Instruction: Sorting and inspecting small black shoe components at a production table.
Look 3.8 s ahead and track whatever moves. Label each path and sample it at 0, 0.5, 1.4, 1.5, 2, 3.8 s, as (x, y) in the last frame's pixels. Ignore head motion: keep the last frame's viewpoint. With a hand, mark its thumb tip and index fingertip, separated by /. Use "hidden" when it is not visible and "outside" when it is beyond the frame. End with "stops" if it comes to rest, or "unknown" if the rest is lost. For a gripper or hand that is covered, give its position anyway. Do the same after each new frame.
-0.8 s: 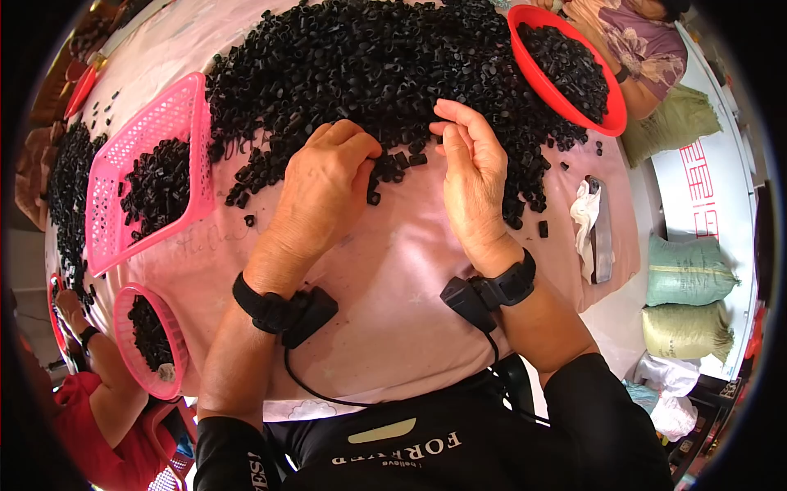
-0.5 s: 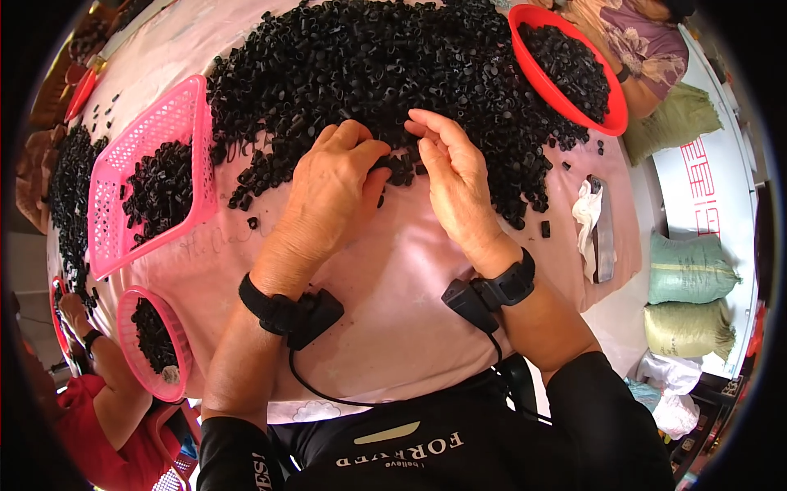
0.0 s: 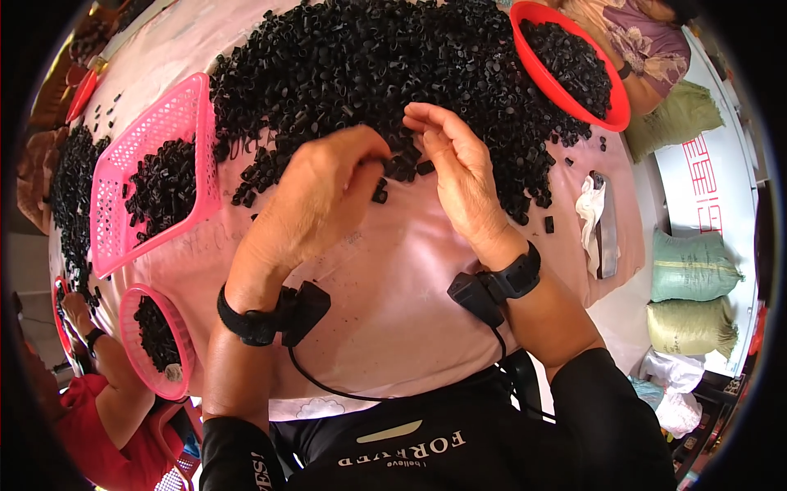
small black shoe component: hidden (365, 149) (360, 149) (357, 149) (376, 142) (389, 157)
left hand: (370, 171)/(381, 155) (354, 165)/(368, 153) (347, 162)/(360, 153) (345, 158)/(357, 147) (356, 152)/(361, 137) (312, 202)/(319, 192)
right hand: (422, 135)/(407, 108) (423, 128)/(401, 101) (446, 119)/(407, 99) (453, 115)/(412, 98) (389, 160)/(381, 136) (393, 160)/(380, 161)

